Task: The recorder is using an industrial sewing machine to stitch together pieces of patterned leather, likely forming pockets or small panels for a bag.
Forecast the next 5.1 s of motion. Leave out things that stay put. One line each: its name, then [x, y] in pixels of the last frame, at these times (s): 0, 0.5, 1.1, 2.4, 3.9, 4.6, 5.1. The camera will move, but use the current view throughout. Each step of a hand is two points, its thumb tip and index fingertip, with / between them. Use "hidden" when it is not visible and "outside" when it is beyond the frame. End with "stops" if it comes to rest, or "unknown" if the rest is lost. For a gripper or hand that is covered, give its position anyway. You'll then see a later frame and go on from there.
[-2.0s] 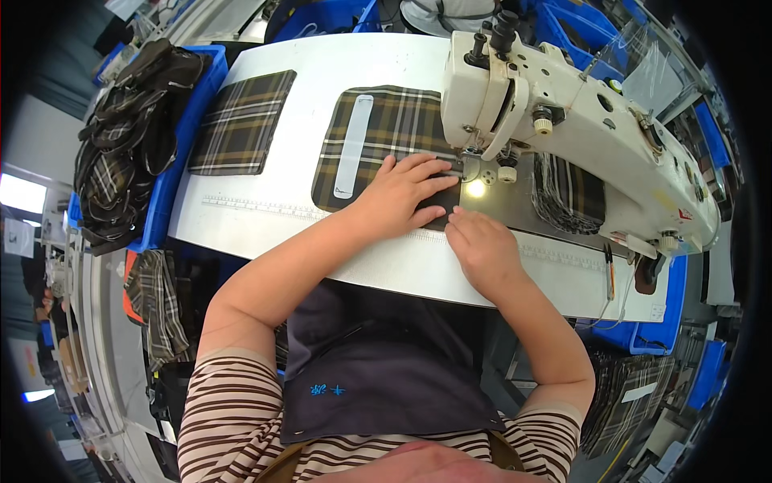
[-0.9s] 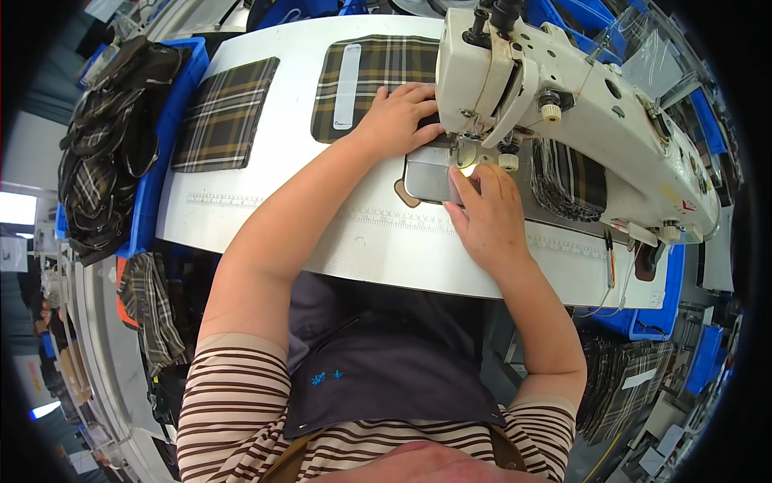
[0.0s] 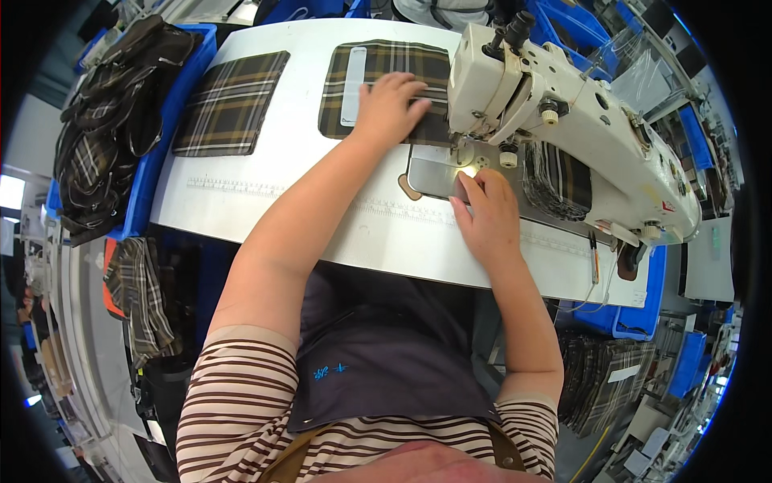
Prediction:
plaid panel with pale strip: [386, 93] [362, 116] [453, 260] [617, 383] stops
plain plaid panel: [229, 105] [229, 105] [229, 105] [229, 105] [355, 210] [351, 204] [356, 204]
left hand: [425, 107]/[421, 83] [375, 126]/[368, 97] [357, 245]/[362, 203] [242, 119]/[240, 102] [297, 212]/[285, 196] [115, 266]/[118, 265] [94, 135]/[94, 114]
right hand: [455, 204]/[464, 177] [397, 305]/[399, 284] [500, 295]/[504, 274] [585, 275]/[600, 257] [410, 222]/[412, 197] [406, 223]/[410, 198] [388, 233]/[397, 199]

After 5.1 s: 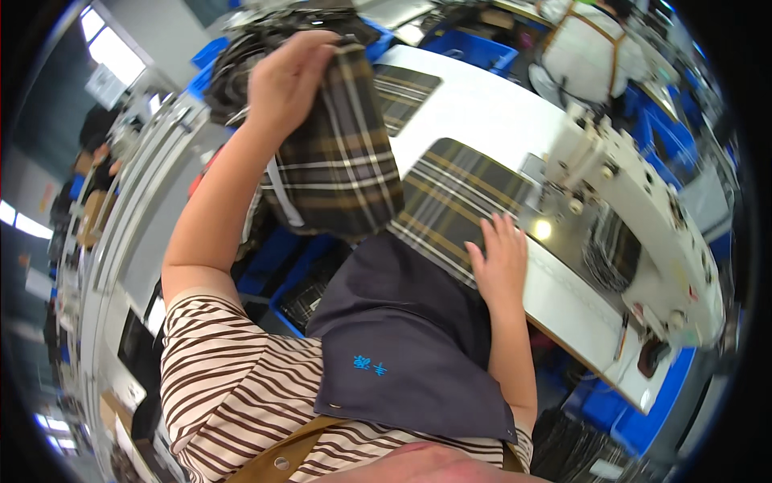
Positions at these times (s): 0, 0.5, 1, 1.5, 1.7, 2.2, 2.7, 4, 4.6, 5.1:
plain plaid panel: [458, 208] [519, 200] hidden hidden hidden hidden hidden hidden hidden hidden
plaid panel with pale strip: [332, 151] [451, 212] [454, 215] [455, 214] [455, 214] [467, 220] [471, 218] [474, 221] [471, 219] [470, 214]
left hand: [329, 48]/[332, 37] [506, 180]/[503, 175] [510, 186]/[504, 182] [508, 184]/[506, 182] [508, 188]/[514, 188] [519, 218]/[531, 207] [523, 216]/[534, 205] [458, 293]/[470, 292] [457, 295]/[470, 292] [478, 282]/[498, 266]
right hand: [470, 244]/[487, 221] [481, 260]/[491, 249] [478, 278]/[487, 259] [480, 279]/[488, 257] [480, 281]/[489, 258] [491, 290]/[500, 271] [497, 286]/[504, 267] [464, 299]/[455, 312] [458, 308]/[457, 309] [478, 308]/[479, 301]

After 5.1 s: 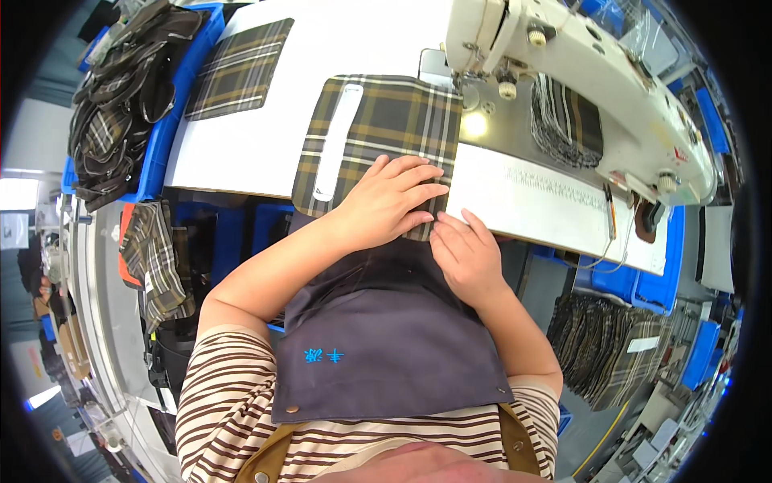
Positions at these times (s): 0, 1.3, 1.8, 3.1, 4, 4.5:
plaid panel with pale strip: [380, 151] [389, 97] [388, 78] [391, 56] [365, 91] [507, 218]
left hand: [426, 218]/[441, 192] [443, 145]/[455, 115] [445, 118]/[441, 95] [446, 85]/[448, 63] [391, 107]/[383, 76] [388, 220]/[397, 175]
right hand: [439, 247]/[437, 238] [462, 169]/[460, 163] [461, 146]/[459, 129] [465, 146]/[469, 120] [420, 249]/[421, 223] [554, 264]/[560, 240]

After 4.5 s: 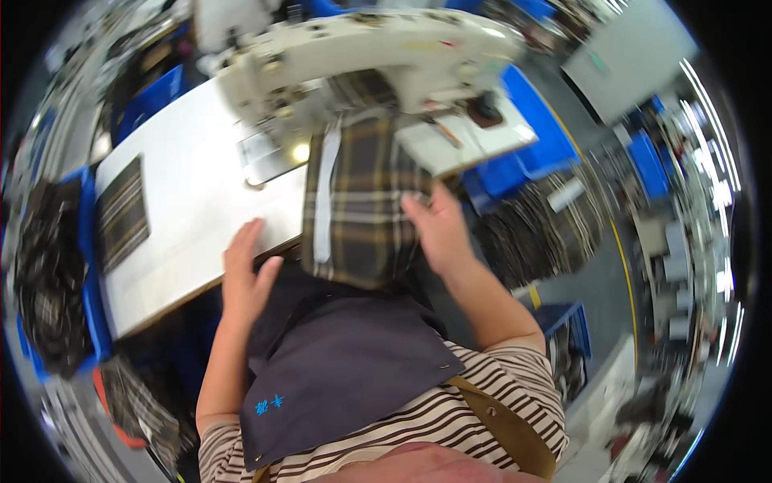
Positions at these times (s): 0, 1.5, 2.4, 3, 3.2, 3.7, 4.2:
plaid panel with pale strip: [362, 199] [564, 211] stops
plain plaid panel: [122, 215] [120, 214] [220, 213] [247, 218] [251, 217] [250, 221] [248, 225]
plaid panel with pale strip: [142, 411] [142, 411] [142, 411] [140, 422] [135, 411] [135, 411] [93, 382]
left hand: [277, 262]/[260, 225] [137, 224]/[134, 220] [264, 225]/[255, 200] [142, 369]/[121, 378] [141, 360]/[118, 366] [109, 384]/[112, 387] [37, 331]/[41, 319]
right hand: [408, 199]/[402, 180] [272, 223]/[259, 206] [259, 205]/[254, 185] [284, 203]/[276, 182] [288, 205]/[280, 184] [289, 212]/[279, 191] [289, 215]/[279, 194]

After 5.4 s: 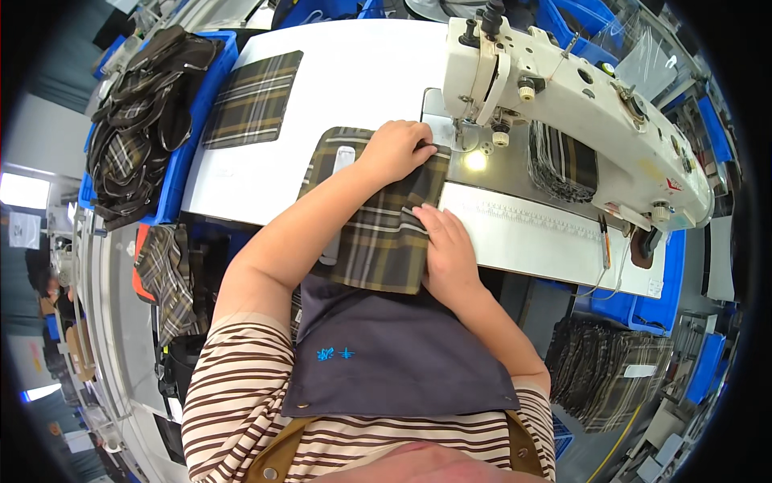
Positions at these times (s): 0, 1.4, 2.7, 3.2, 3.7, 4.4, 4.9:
plaid panel with pale strip: [372, 210] [379, 209] [387, 197] [388, 193] [390, 199] [386, 197] [382, 192]
left hand: [432, 149]/[423, 145] [433, 163]/[443, 154] [442, 180]/[450, 156] [404, 264]/[430, 244] [413, 271]/[427, 266] [417, 267]/[423, 266] [426, 243]/[442, 213]
right hand: [430, 248]/[422, 228] [439, 250]/[432, 235] [439, 244]/[445, 215] [431, 281]/[437, 282] [424, 271]/[417, 287] [444, 275]/[445, 271] [438, 282]/[437, 270]

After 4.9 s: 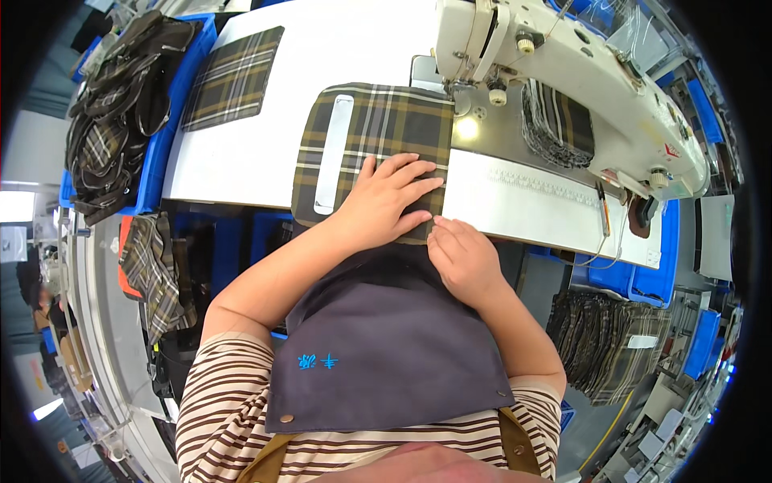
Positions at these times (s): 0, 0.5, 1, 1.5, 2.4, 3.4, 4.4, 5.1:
plaid panel with pale strip: [375, 159] [379, 136] [383, 110] [385, 88] [385, 59] [385, 54] [421, 209] [635, 354]
left hand: [422, 213]/[438, 181] [426, 200]/[442, 166] [431, 173]/[445, 142] [434, 146]/[444, 116] [438, 98]/[436, 79] [428, 75]/[419, 54] [403, 254]/[415, 208] [448, 212]/[468, 187]
right hand: [437, 254]/[435, 241] [443, 222]/[441, 214] [450, 192]/[447, 185] [454, 166]/[450, 153] [450, 155]/[456, 125] [457, 156]/[462, 134] [447, 234]/[439, 223] [636, 377]/[642, 378]

